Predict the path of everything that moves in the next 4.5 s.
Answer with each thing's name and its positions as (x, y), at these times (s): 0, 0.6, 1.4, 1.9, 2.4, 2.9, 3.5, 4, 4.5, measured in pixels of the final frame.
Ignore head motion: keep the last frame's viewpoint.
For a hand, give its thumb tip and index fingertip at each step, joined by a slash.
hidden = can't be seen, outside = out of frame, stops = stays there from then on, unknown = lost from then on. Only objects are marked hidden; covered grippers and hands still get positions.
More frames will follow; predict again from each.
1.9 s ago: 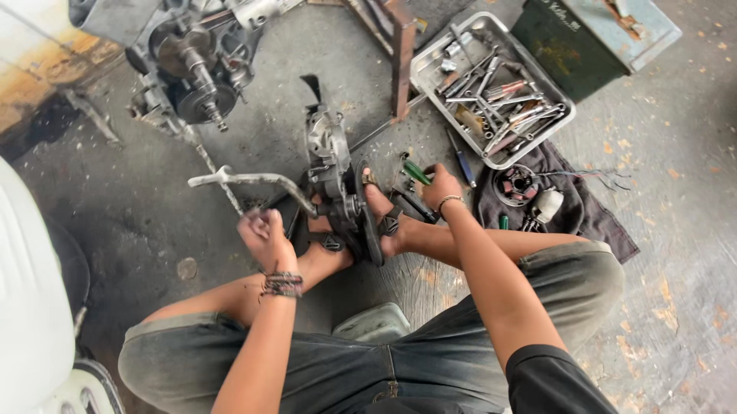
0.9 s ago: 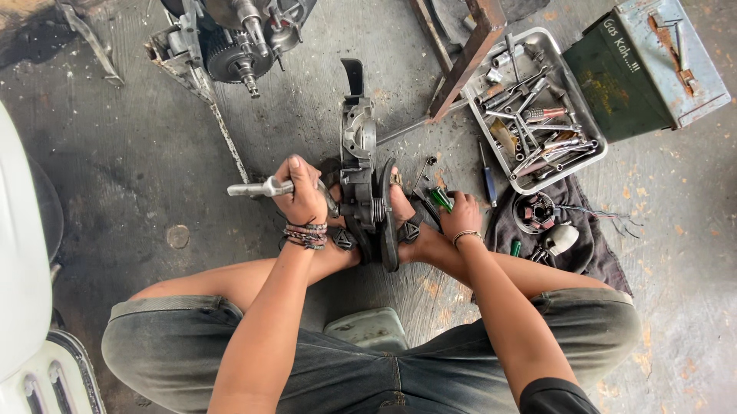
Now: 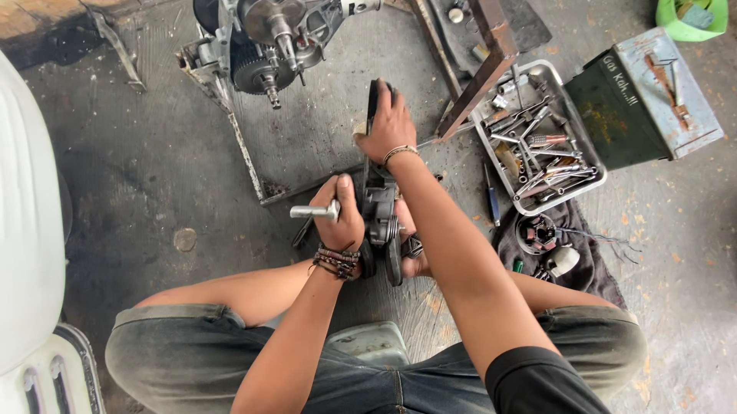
silver kick-start lever: (336, 210) (330, 204) (330, 225) (319, 225) (328, 263) (331, 210) (317, 206) (321, 191) (334, 258)
left hand: (337, 179)/(349, 212) (307, 190)/(328, 203) (312, 207)/(339, 219) (307, 212)/(332, 238) (319, 300)/(338, 307) (296, 214)/(354, 217) (313, 214)/(329, 222) (329, 126)/(353, 144) (385, 350)/(377, 310)
right hand: (357, 144)/(382, 85) (365, 134)/(383, 82) (367, 143)/(387, 87) (364, 142)/(386, 86) (370, 137)/(390, 84) (368, 138)/(389, 82) (358, 139)/(378, 83) (362, 142)/(379, 80) (348, 128)/(370, 83)

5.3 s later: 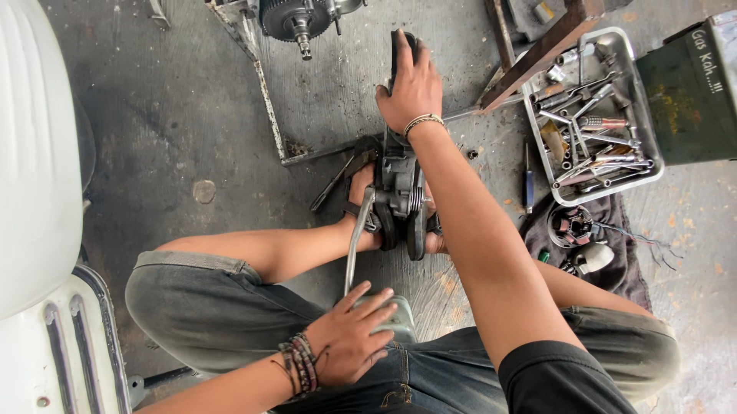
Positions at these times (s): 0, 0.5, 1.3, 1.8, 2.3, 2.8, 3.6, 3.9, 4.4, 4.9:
grey metal engine casing half: (397, 144) (398, 159) (411, 116) (407, 144) (408, 154) (411, 157) (409, 159) (411, 154) (410, 134) (428, 87)
silver kick-start lever: (352, 253) hidden hidden (353, 249) (360, 248) (362, 250) (364, 255) (364, 250) (370, 229) (388, 165)
left hand: (388, 360)/(391, 341) (388, 199)/(395, 143) (409, 279)/(406, 199) (393, 348)/(390, 283) (394, 340)/(396, 282) (412, 293)/(408, 241) (409, 341)/(390, 278) (406, 354)/(394, 282) (408, 277)/(414, 245) (442, 150)/(437, 128)
right hand: (378, 90)/(401, 30) (383, 96)/(405, 34) (386, 173)/(384, 138) (374, 211)/(378, 183) (378, 226)/(380, 204) (383, 229)/(382, 203) (382, 227)/(384, 209) (383, 227)/(385, 209) (393, 203)/(391, 187) (405, 157)/(404, 131)

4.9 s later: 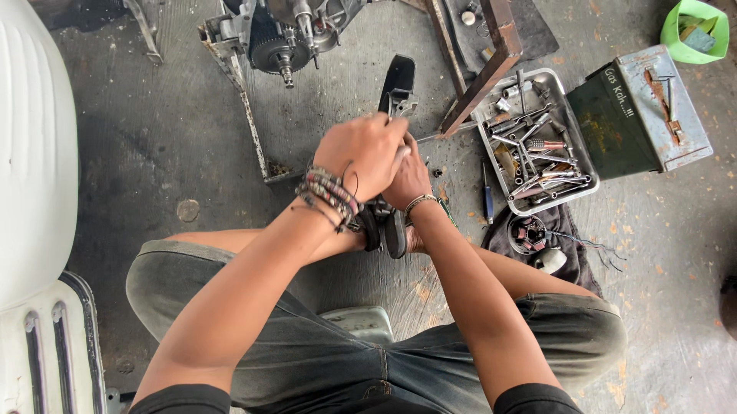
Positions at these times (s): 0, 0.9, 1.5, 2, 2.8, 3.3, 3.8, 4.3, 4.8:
grey metal engine casing half: (394, 115) (394, 112) (397, 99) (394, 105) (395, 110) (392, 115) (395, 111) (397, 103) (403, 103)
silver kick-start lever: (359, 173) (369, 175) (372, 140) (369, 165) (366, 191) (363, 196) (369, 182) (370, 155) (372, 144)
left hand: (404, 160)/(399, 142) (399, 172)/(380, 171) (406, 122)/(381, 135) (403, 167)/(381, 165) (397, 219)/(382, 208) (399, 228)/(387, 207) (399, 179)/(389, 165) (405, 126)/(393, 112) (415, 112)/(390, 105)
right hand: (377, 174)/(375, 152) (384, 163)/(383, 141) (378, 167)/(381, 136) (380, 168)/(380, 145) (380, 170)/(384, 155) (379, 171)/(381, 155) (382, 171)/(381, 154) (382, 169)/(381, 142) (377, 136)/(395, 109)

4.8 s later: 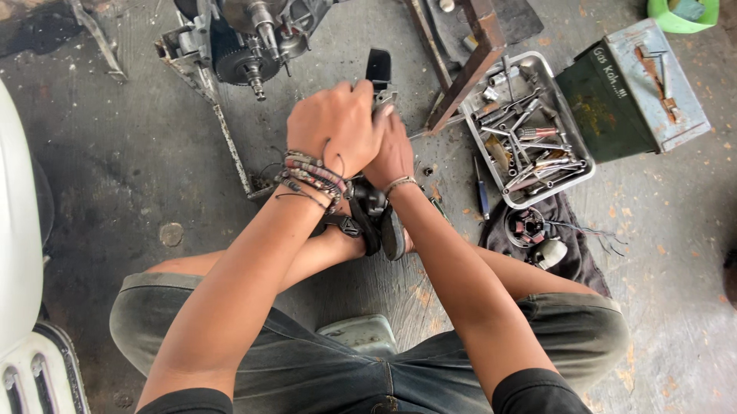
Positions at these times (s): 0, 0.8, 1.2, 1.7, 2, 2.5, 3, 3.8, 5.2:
grey metal engine casing half: (381, 101) (372, 199) (374, 200) (379, 107) (389, 124) (398, 139) (400, 141) (401, 139) (383, 117)
silver kick-start lever: (348, 155) hidden hidden (362, 180) (361, 192) (395, 206) (404, 210) (402, 210) (347, 203)
left hand: (391, 117)/(363, 111) (407, 90)/(369, 96) (404, 92)/(368, 88) (437, 157)/(398, 147) (442, 186)/(429, 178) (473, 227)/(470, 217) (479, 233)/(477, 219) (476, 231)/(473, 218) (378, 181)/(365, 175)
right hand: (357, 140)/(373, 108) (391, 118)/(376, 136) (384, 138)/(392, 154) (372, 138)/(405, 137) (373, 139)/(416, 123) (398, 154)/(420, 161) (402, 154)/(425, 162) (399, 156)/(424, 162) (358, 139)/(383, 143)

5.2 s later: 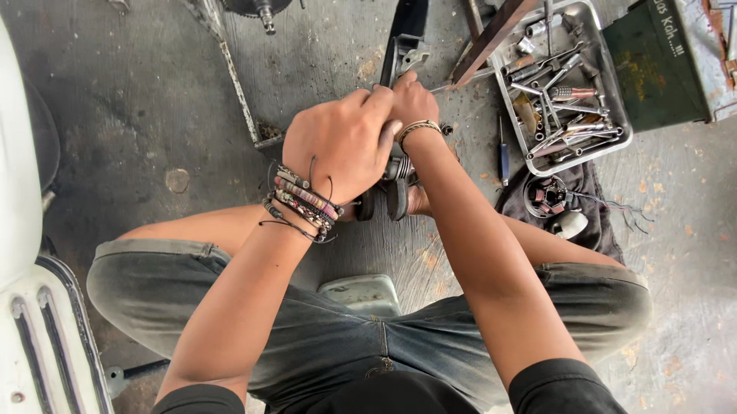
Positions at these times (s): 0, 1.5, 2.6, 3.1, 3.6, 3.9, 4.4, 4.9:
grey metal engine casing half: (403, 63) (387, 58) (378, 29) (383, 33) (398, 78) (400, 79) (406, 81) (414, 143)
silver kick-start lever: (357, 149) (359, 193) hidden hidden hidden hidden hidden hidden
left hand: (393, 126)/(379, 118) (400, 207)/(400, 197) (453, 67)/(419, 78) (469, 70)/(444, 77) (526, 110)/(496, 108) (503, 138)/(514, 100) (560, 90)/(546, 96) (501, 93)/(507, 98)
right hand: (374, 87)/(401, 93) (364, 71)/(390, 82) (403, 43)/(408, 52) (417, 41)/(437, 53) (395, 122)/(417, 93) (410, 92)/(432, 90) (421, 89)/(440, 93) (416, 69)/(430, 74)

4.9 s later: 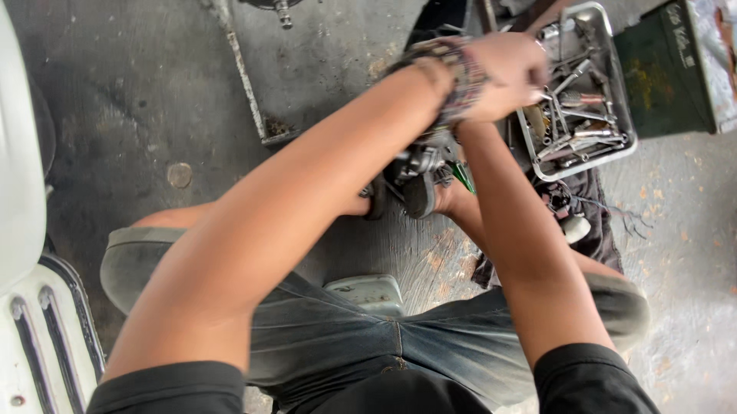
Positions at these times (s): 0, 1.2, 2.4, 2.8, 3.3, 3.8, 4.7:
grey metal engine casing half: (428, 138) (436, 114) stops
silver kick-start lever: hidden (361, 178) (373, 180) (368, 191) stops
long green-handled screwdriver: (462, 177) (462, 177) (539, 169) (473, 221) (450, 212) stops
left hand: (536, 92)/(540, 98) (419, 197)/(412, 175) (423, 189)/(431, 171) (495, 265)/(517, 239) (458, 230)/(488, 214) (458, 231)/(461, 227) (470, 240)/(455, 236)
right hand: (434, 62)/(447, 68) (447, 134)/(447, 123) (543, 170)/(561, 165) (490, 231)/(495, 232) (452, 220)/(469, 221) (473, 244)/(481, 227) (475, 201)/(482, 199)

